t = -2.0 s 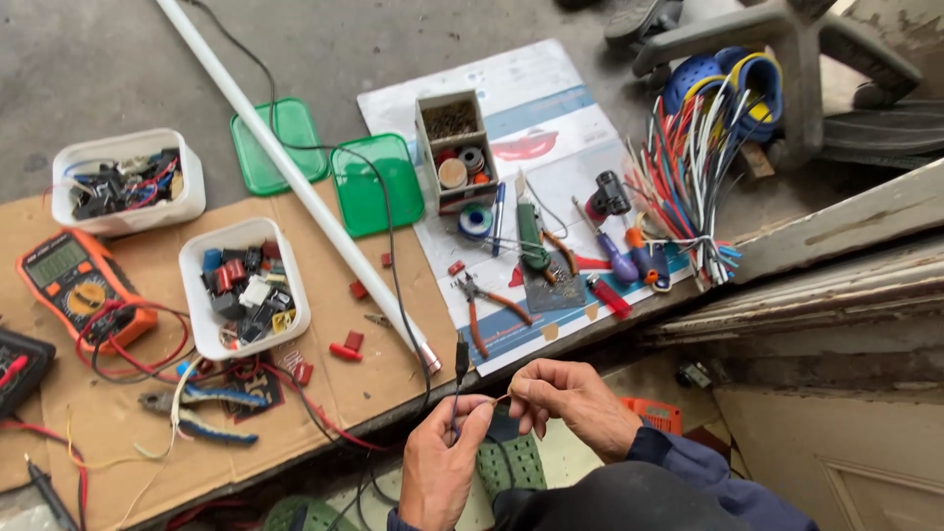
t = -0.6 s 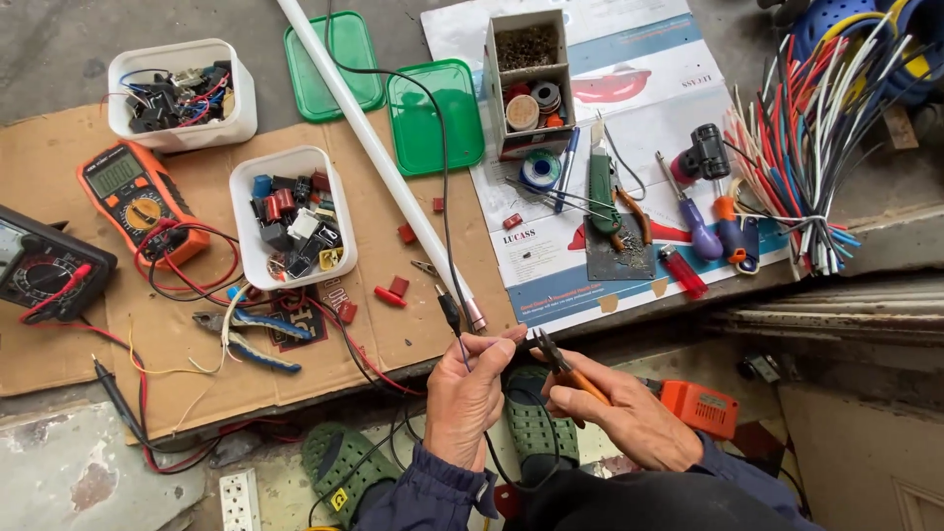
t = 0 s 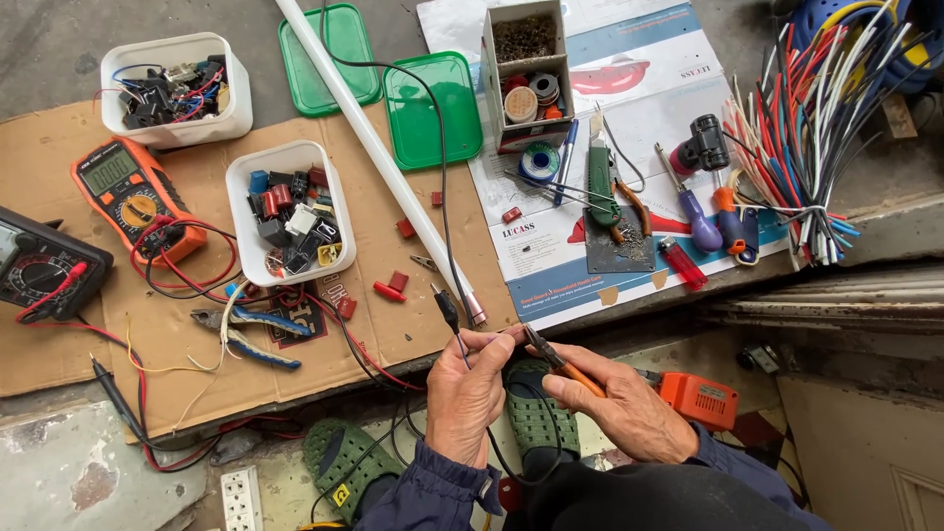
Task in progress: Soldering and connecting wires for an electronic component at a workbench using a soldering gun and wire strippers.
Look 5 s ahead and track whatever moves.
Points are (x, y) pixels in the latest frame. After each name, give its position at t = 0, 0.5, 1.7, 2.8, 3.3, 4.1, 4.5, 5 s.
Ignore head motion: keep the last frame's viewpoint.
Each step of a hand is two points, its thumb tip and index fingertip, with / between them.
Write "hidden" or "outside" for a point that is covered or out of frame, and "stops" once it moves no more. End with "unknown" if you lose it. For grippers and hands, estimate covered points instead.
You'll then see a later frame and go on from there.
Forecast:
orange-handled wire cutters: (561, 366) (563, 365) (562, 358) (560, 361) (560, 362) (547, 344) (546, 344) (549, 354)
left hand: (506, 338)/(490, 350) (509, 338)/(495, 351) (512, 332)/(501, 338) (513, 338)/(501, 344) (513, 340)/(501, 345) (500, 322)/(495, 331) (497, 324)/(490, 337) (512, 331)/(510, 334)
right hand: (548, 383)/(535, 340) (550, 381)/(540, 340) (545, 372)/(533, 366) (540, 369)/(537, 374) (541, 370)/(535, 375) (520, 348)/(554, 372) (522, 350)/(552, 371) (528, 362)/(554, 378)

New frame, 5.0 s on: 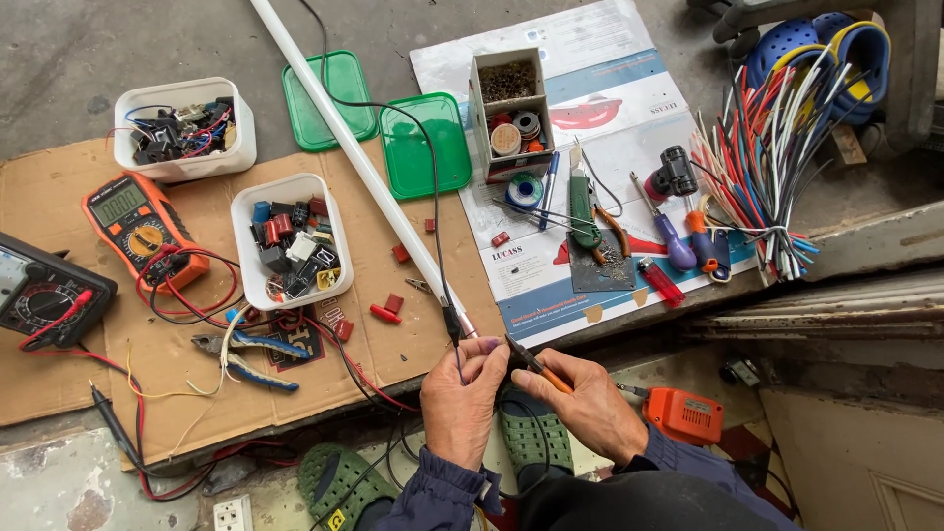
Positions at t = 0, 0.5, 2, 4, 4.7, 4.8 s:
black wire lead with insulated clip: (459, 357) (456, 363) (470, 377) (435, 398) (437, 389) (432, 385)
orange-handled wire cutters: (540, 369) (538, 372) (507, 272) stops
left hand: (504, 348)/(503, 351) (501, 351)/(500, 353) (512, 363)/(513, 358) (462, 392)/(466, 385) (460, 381)/(459, 369) (459, 383)/(454, 368)
right hand: (520, 377)/(545, 393) (516, 381)/(552, 399) (523, 373)/(526, 358) (654, 174)/(663, 147) (667, 443)/(681, 447) (650, 433)/(651, 434)

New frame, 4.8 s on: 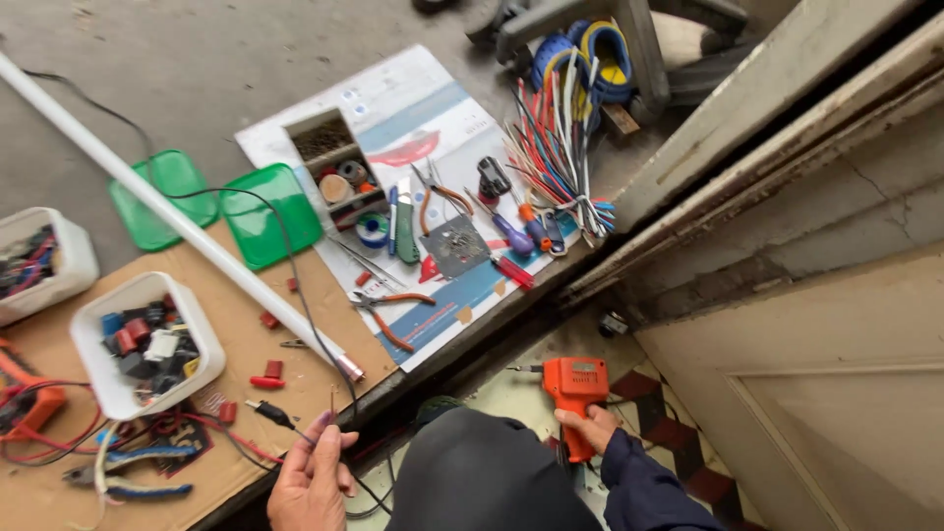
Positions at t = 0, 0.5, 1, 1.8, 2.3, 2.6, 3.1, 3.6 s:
black wire lead with insulated clip: (307, 438) (357, 423) (373, 401) (421, 301) stops
orange soldering gun: (575, 383) (656, 372) (552, 268) (534, 255) stops
left hand: (330, 427)/(330, 414) (375, 419)/(380, 417) (397, 392)/(401, 395) (433, 297)/(438, 305) stops
right hand: (558, 410)/(565, 411) (612, 399)/(618, 392) (520, 294)/(525, 313) (504, 275)/(506, 288) stops

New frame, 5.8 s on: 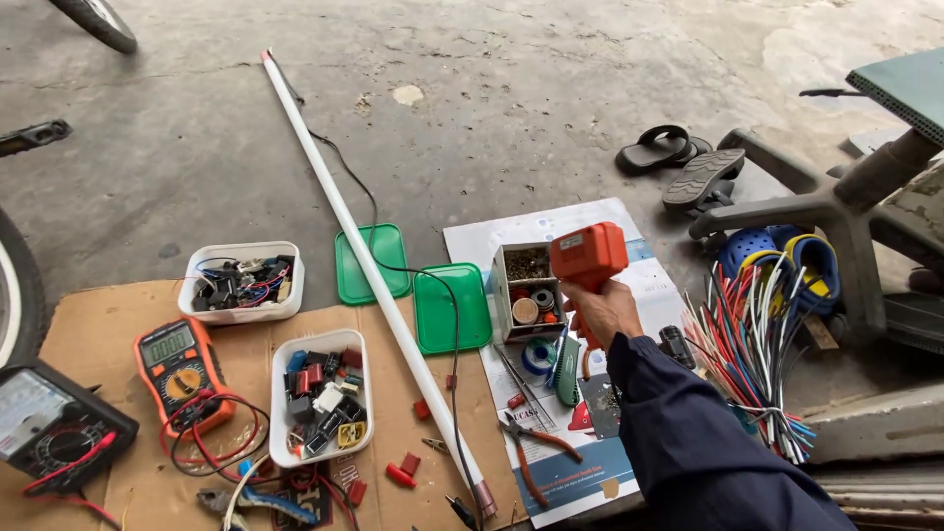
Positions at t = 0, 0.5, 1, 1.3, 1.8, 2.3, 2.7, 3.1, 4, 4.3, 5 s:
black wire lead with insulated clip: hidden hidden (492, 508) (563, 443) (592, 413) stops
orange soldering gun: (587, 254) (581, 254) (603, 260) (734, 408) (718, 459) stops
right hand: (557, 285)/(565, 307) (556, 288)/(560, 309) (576, 289)/(578, 302) (688, 425)/(683, 443) (680, 467)/(669, 477) stops

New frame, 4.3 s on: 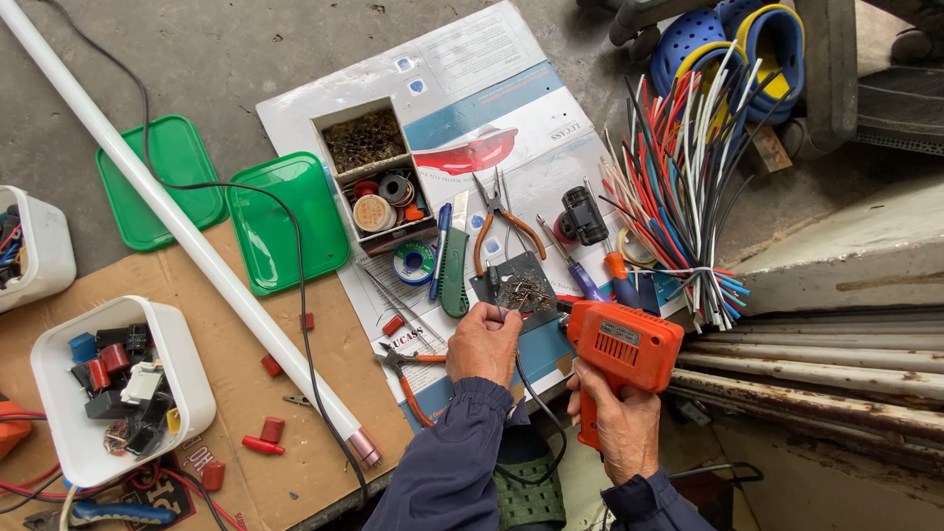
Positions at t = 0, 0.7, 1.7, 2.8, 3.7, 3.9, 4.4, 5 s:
black wire lead with insulated clip: (499, 307) (498, 306) (499, 306) (508, 305) (506, 306) (505, 306) (479, 328) (444, 381)
left hand: (515, 313)/(510, 328) (515, 312)/(510, 328) (515, 313)/(511, 328) (521, 312)/(516, 325) (521, 313)/(515, 325) (520, 312)/(515, 325) (497, 329)/(501, 341) (462, 370)/(470, 383)
right hand: (582, 364)/(576, 368) (582, 362)/(577, 366) (581, 362)/(575, 371) (577, 354)/(570, 374) (581, 357)/(578, 362) (581, 356)/(578, 361) (585, 358)/(585, 350) (572, 361)/(569, 366)

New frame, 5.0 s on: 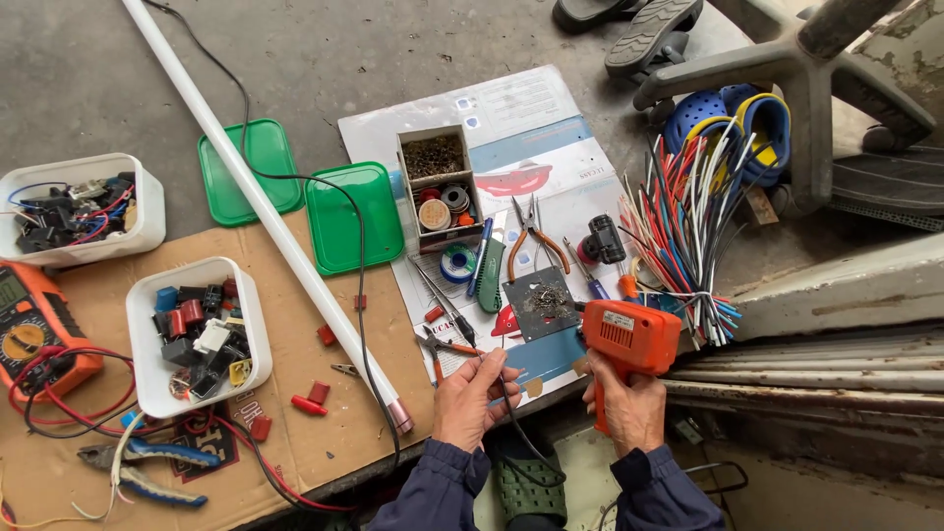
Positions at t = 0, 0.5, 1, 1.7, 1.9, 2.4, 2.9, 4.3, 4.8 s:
black wire lead with insulated clip: (484, 358) (479, 377) (475, 384) (434, 435) (413, 458) (354, 517) (286, 518) outside (258, 513)
orange soldering gun: (631, 335) (636, 334) (630, 335) (642, 369) (628, 366) (582, 355) (582, 334) (564, 376) (564, 376)
left hand: (501, 350)/(505, 364) (498, 369)/(501, 380) (495, 381)/(501, 385) (457, 429)/(467, 424) (437, 450)/(448, 443) (385, 511)/(394, 496) (314, 502)/(319, 495) (257, 513)/(277, 507) (268, 497)/(290, 491)
right hand: (593, 354)/(589, 360) (594, 353)/(587, 362) (589, 354)/(580, 371) (615, 395)/(590, 391) (601, 393)/(579, 399) (550, 381)/(545, 395) (590, 358)/(590, 374) (314, 402)/(316, 373) (329, 360)/(325, 347)

